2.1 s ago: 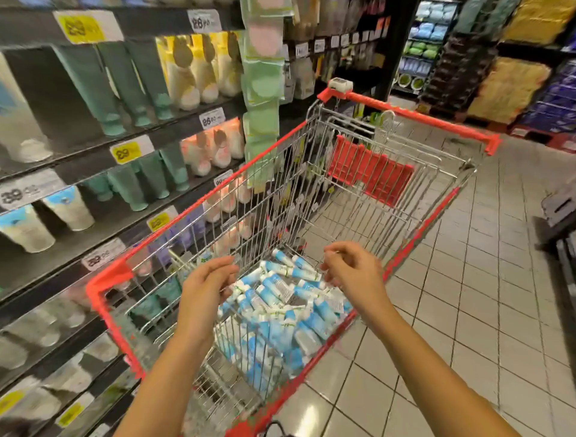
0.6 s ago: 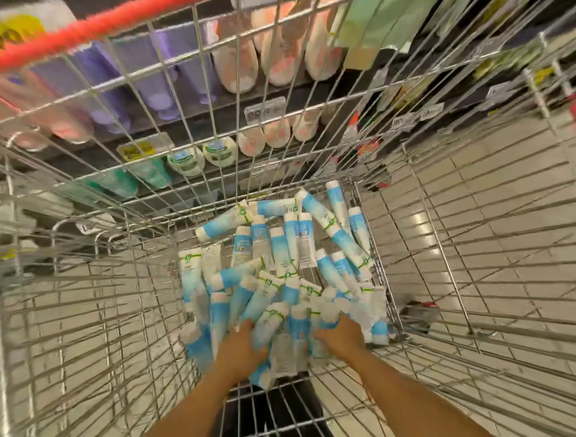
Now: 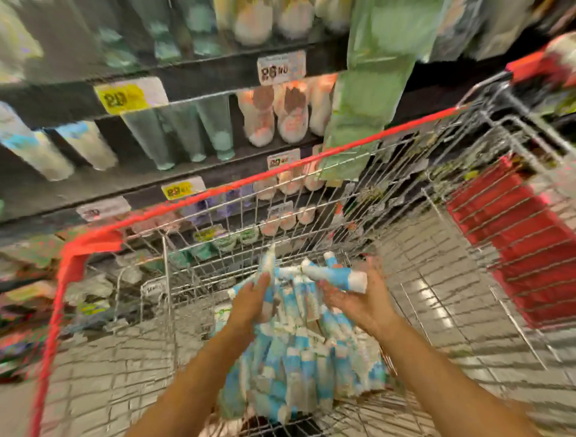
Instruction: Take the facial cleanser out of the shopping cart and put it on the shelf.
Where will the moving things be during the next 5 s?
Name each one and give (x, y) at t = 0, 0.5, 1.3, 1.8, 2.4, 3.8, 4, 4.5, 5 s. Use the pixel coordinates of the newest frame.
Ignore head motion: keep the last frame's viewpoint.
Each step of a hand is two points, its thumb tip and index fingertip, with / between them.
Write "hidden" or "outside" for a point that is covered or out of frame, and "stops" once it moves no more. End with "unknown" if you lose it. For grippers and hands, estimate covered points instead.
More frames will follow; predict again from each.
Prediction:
white and blue facial cleanser tube: (336, 277) (247, 330) hidden hidden hidden hidden hidden hidden hidden
white and blue facial cleanser tube: (266, 282) (151, 310) hidden hidden hidden hidden hidden hidden hidden
left hand: (265, 275)/(268, 281) (177, 305)/(166, 286) unknown
right hand: (349, 258)/(328, 266) (238, 327)/(233, 294) unknown

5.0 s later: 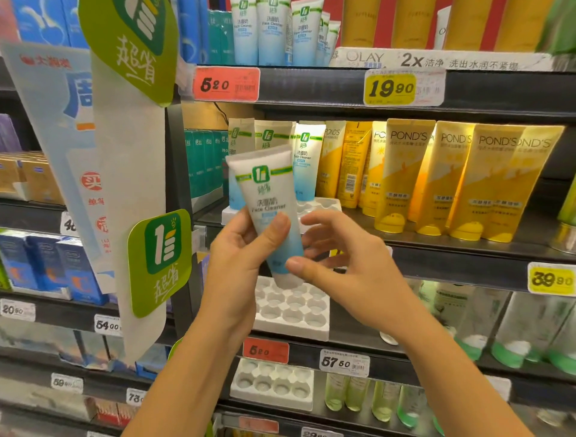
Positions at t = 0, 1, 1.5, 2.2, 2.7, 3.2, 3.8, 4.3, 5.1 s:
white and blue facial cleanser tube: (271, 216) (313, 163) (304, 162) stops
left hand: (290, 221)/(290, 198) (267, 210)/(227, 187) (266, 210)/(225, 183) (265, 211)/(224, 185) (255, 221)/(254, 201) outside unknown
right hand: (284, 256)/(294, 216) (296, 187)/(307, 163) (292, 188)/(301, 166) (288, 167)/(310, 158) (344, 184)/(346, 181) outside unknown

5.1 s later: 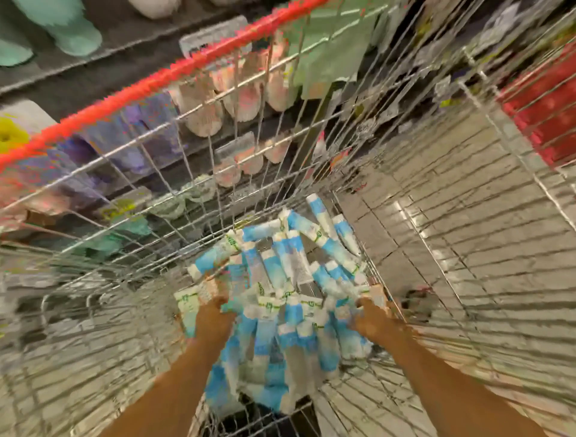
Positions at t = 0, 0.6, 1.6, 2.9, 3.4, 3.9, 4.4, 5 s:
right hand: (350, 319)/(355, 304) (337, 326)/(347, 314) unknown

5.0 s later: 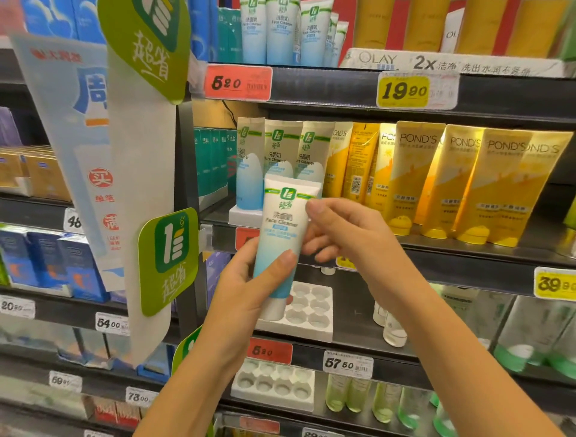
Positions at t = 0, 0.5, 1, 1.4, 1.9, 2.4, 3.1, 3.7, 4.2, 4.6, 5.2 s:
white and blue facial cleanser tube: (282, 245) (400, 154) (346, 162) (341, 159) (347, 159) (340, 157) (338, 162) (339, 175) hidden hidden hidden
left hand: (291, 257)/(295, 235) (260, 212)/(236, 191) (265, 213)/(231, 190) (265, 212)/(232, 190) (264, 213)/(232, 190) (264, 214)/(233, 191) (256, 216)/(235, 193) (337, 367)/(344, 362) outside unknown
right hand: (301, 205)/(297, 205) (386, 158)/(397, 153) (341, 164)/(357, 149) (335, 153)/(353, 145) (342, 143)/(359, 133) (334, 144)/(353, 139) (328, 166)/(345, 157) (480, 429)/(474, 426) unknown

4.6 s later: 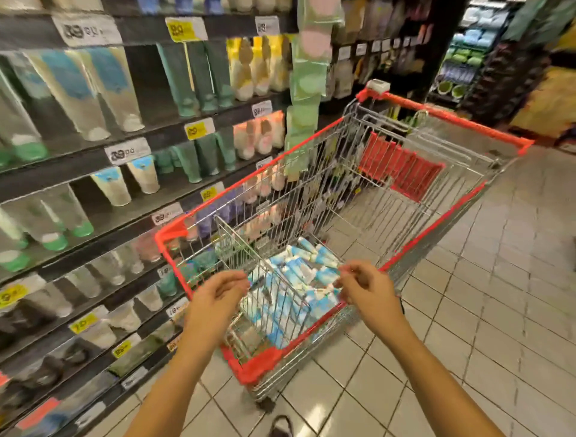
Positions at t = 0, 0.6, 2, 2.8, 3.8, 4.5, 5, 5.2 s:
white and blue facial cleanser tube: hidden (337, 238) (305, 254) (307, 255) (309, 236) (298, 191) (205, 289) (90, 406)
white and blue facial cleanser tube: hidden (288, 247) (269, 284) (262, 280) (282, 248) (258, 207) (145, 385) outside
left hand: (248, 286)/(250, 277) (282, 222)/(285, 220) (277, 282)/(268, 280) (254, 277)/(256, 279) (280, 234)/(285, 236) (237, 197)/(261, 198) (116, 365)/(122, 349) outside
right hand: (341, 275)/(336, 274) (338, 222)/(339, 224) (317, 250)/(318, 254) (299, 248)/(308, 245) (299, 230)/(300, 233) (284, 188)/(277, 194) (182, 300)/(170, 297) outside/(25, 429)

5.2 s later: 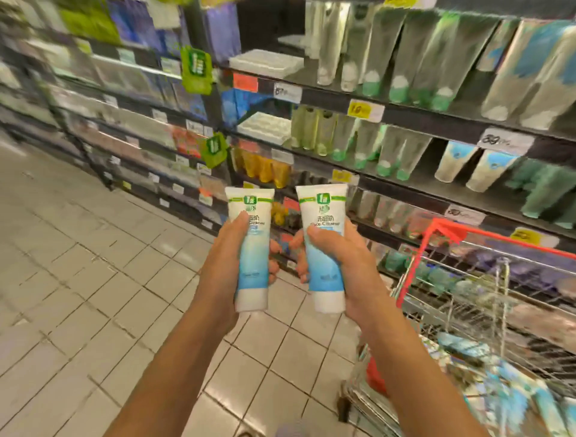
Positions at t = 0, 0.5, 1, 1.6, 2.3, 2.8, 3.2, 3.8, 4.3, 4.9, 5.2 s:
white and blue facial cleanser tube: (325, 248) (193, 124) outside outside outside outside outside outside outside hidden hidden
white and blue facial cleanser tube: (251, 249) (186, 168) (195, 44) (198, 16) (213, 20) (204, 0) outside outside outside outside outside
left hand: (248, 216)/(266, 224) (182, 131)/(204, 145) (195, 18)/(214, 35) (206, 0)/(216, 8) (217, 3)/(232, 14) outside outside outside outside outside outside
right hand: (305, 234)/(304, 225) (248, 128)/(229, 145) outside outside outside outside outside outside outside outside outside

